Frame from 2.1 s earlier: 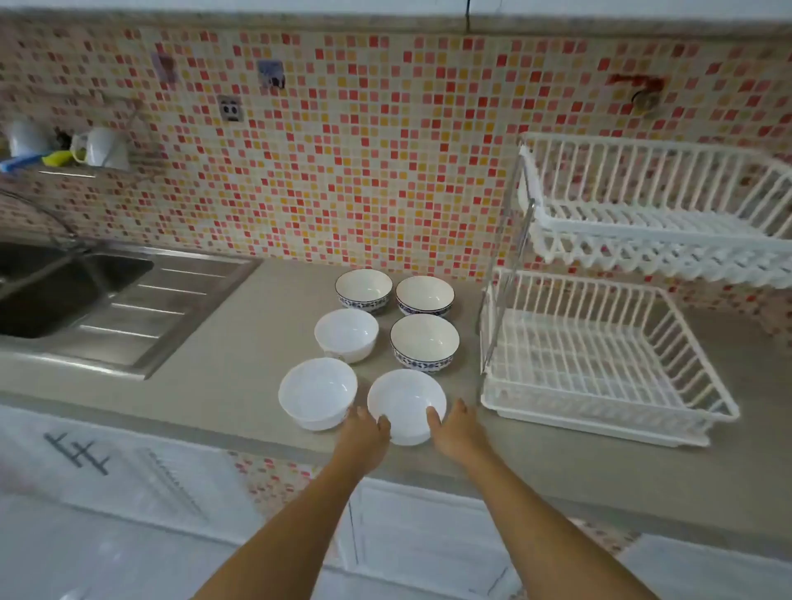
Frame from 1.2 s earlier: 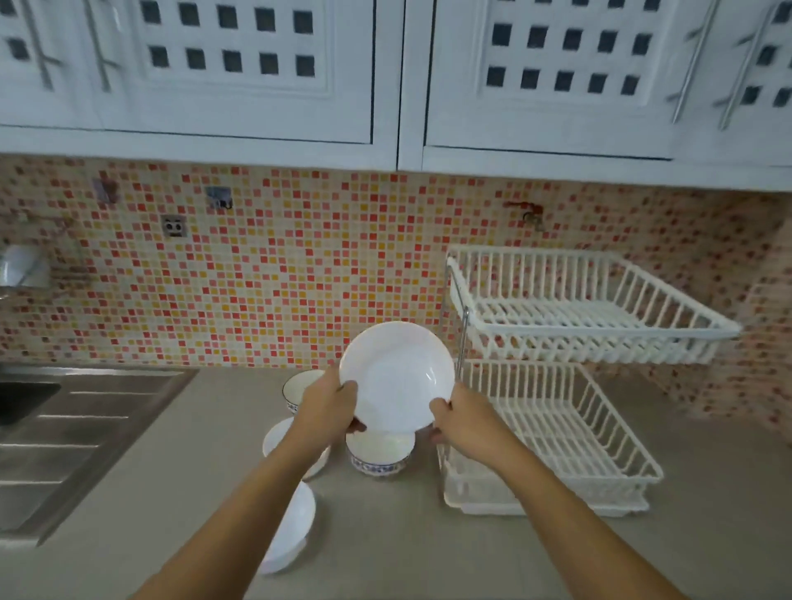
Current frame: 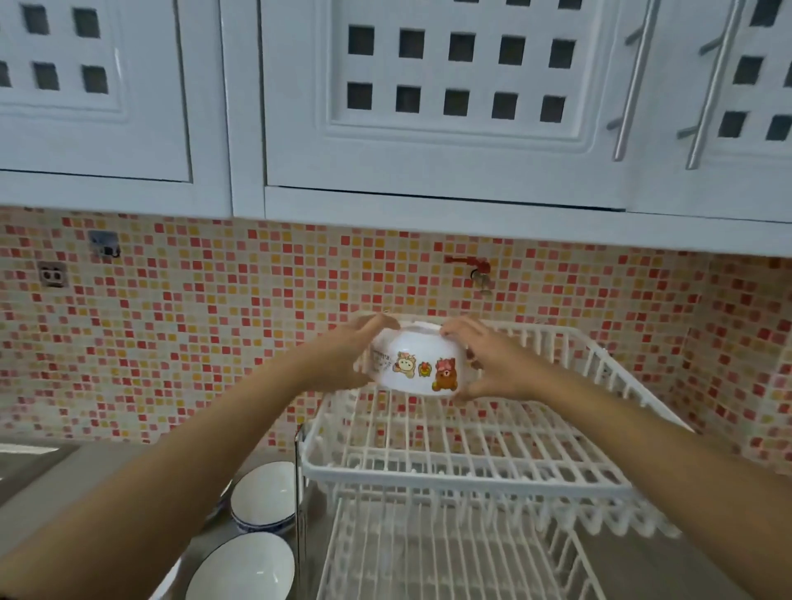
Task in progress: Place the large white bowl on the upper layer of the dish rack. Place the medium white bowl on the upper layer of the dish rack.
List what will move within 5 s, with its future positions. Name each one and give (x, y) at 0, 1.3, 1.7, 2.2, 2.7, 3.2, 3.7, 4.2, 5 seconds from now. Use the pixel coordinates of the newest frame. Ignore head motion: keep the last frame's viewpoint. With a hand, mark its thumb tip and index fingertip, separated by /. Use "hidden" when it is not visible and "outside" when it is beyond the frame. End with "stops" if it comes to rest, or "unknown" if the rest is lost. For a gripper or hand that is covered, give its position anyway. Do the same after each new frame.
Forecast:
large white bowl with bear print: (418, 360) (406, 411) stops
medium white bowl with cartoon print: (166, 581) (166, 581) outside outside (132, 394) (394, 309) (421, 349) (416, 389) (408, 388)
left hand: (375, 381)/(404, 324) (69, 546)/(100, 494) outside outside (50, 350)/(70, 326) (359, 330)/(357, 254) (404, 383)/(404, 325) (386, 410)/(405, 354) (102, 440)/(108, 409)
right hand: (448, 406)/(433, 333) outside/(120, 543) outside outside (201, 388)/(204, 347) (462, 323)/(443, 258) (456, 386)/(435, 314) (466, 407)/(427, 353) (143, 452)/(175, 416)

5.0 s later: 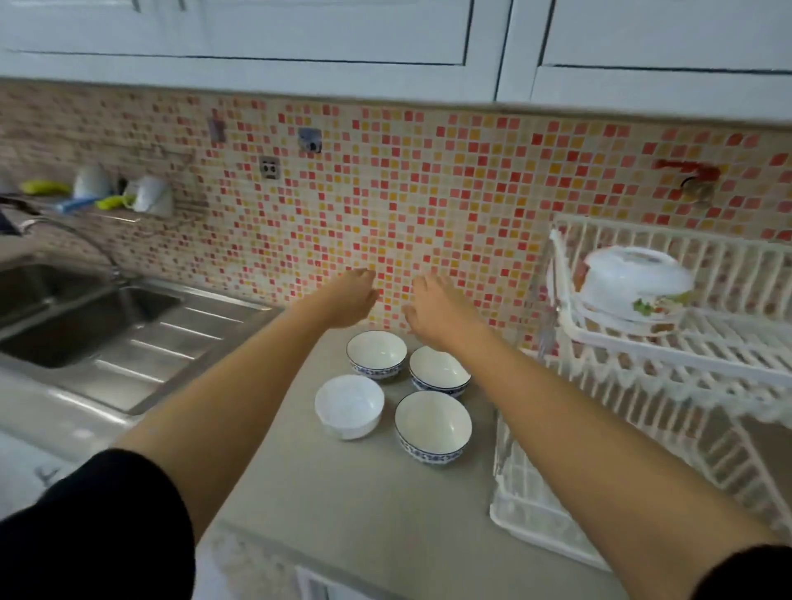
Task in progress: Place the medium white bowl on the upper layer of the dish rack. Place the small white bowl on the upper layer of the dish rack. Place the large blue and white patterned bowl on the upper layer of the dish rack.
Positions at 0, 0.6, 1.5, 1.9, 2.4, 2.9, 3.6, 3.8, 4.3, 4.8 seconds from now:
small white bowl with cartoon print: (349, 406) (347, 404) (426, 240) (628, 168) (708, 241) (657, 292) (664, 300) stops
left hand: (371, 294)/(364, 273) (320, 405)/(311, 404) (391, 216)/(387, 201) (597, 165)/(596, 122) (706, 246)/(704, 191) (640, 335)/(654, 274) (639, 329)/(661, 270) (607, 258)/(612, 217) (401, 304)/(398, 293) (400, 416)/(387, 401)
right hand: (400, 307)/(413, 286) (349, 417)/(376, 407) (470, 225)/(473, 202) (716, 140)/(719, 105) (737, 292)/(770, 191) (708, 345)/(707, 298) (722, 336)/(701, 269) (705, 252)/(706, 193) (440, 328)/(474, 301) (449, 446)/(474, 433)

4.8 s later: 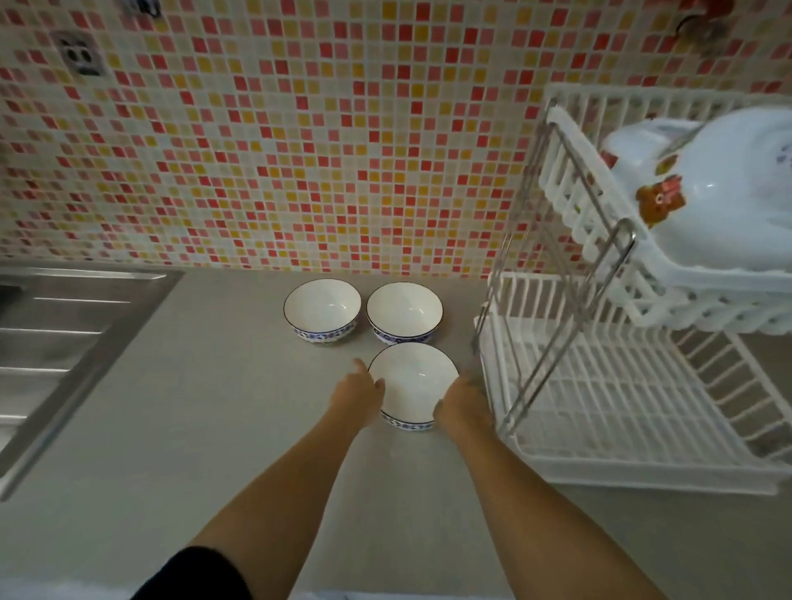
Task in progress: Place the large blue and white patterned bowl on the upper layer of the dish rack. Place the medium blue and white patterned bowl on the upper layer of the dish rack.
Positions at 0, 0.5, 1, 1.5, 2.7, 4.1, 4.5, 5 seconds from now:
large blue and white patterned bowl: (412, 385) (389, 334) (436, 8) outside outside outside stops
left hand: (377, 384)/(356, 367) (337, 323)/(334, 306) outside outside outside (518, 67)/(465, 50) (289, 228)/(263, 234) (291, 304)/(278, 317)
right hand: (442, 405)/(465, 381) (439, 344)/(447, 301) outside unknown

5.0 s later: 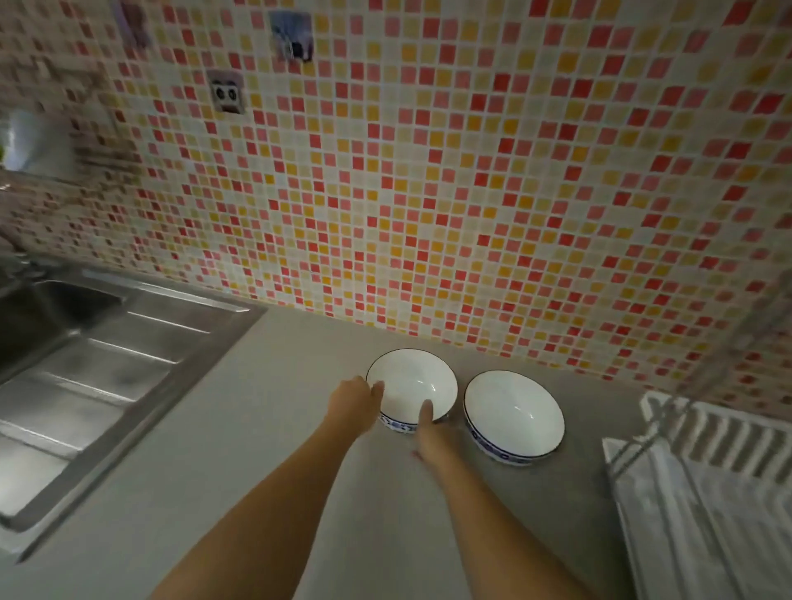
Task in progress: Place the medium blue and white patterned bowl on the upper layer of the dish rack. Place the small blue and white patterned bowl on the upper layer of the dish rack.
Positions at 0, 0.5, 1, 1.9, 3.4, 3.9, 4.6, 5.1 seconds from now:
medium blue and white patterned bowl: (411, 388) (399, 383) (471, 261) hidden outside outside outside outside
left hand: (378, 380)/(359, 390) (351, 389)/(344, 382) (392, 209)/(391, 197) unknown
right hand: (418, 400)/(432, 416) (427, 413)/(429, 419) (571, 234)/(581, 210) unknown

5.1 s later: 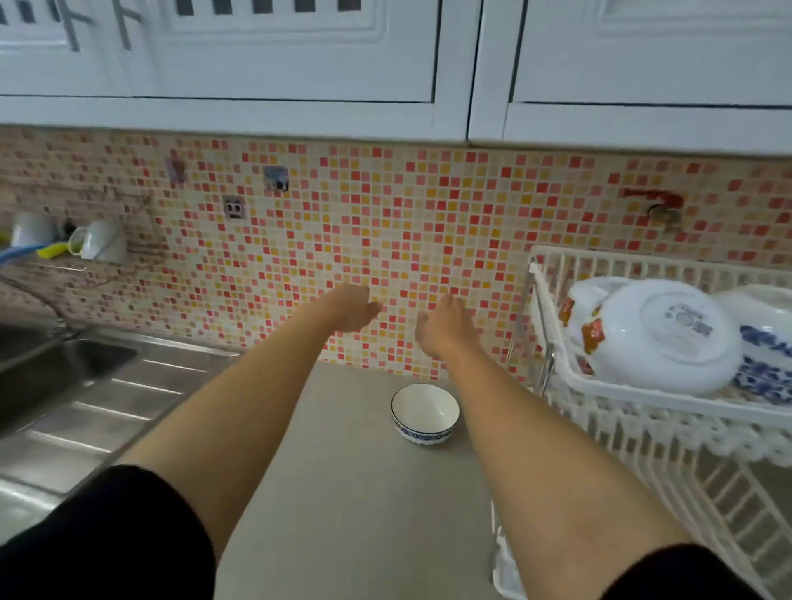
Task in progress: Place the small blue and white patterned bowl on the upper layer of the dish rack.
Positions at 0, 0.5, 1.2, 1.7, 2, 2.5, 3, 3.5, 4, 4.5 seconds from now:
small blue and white patterned bowl: (426, 413) (423, 411) (407, 389) (382, 294) (442, 223) (785, 207) outside outside outside outside
left hand: (378, 302)/(362, 289) (392, 398)/(380, 400) (374, 392)/(369, 386) (331, 283)/(335, 274) (375, 210)/(388, 204) (742, 114)/outside outside outside outside outside
right hand: (423, 311)/(451, 291) (440, 403)/(459, 405) (419, 409)/(427, 398) (417, 291)/(422, 279) (497, 230)/(486, 229) outside outside outside outside outside

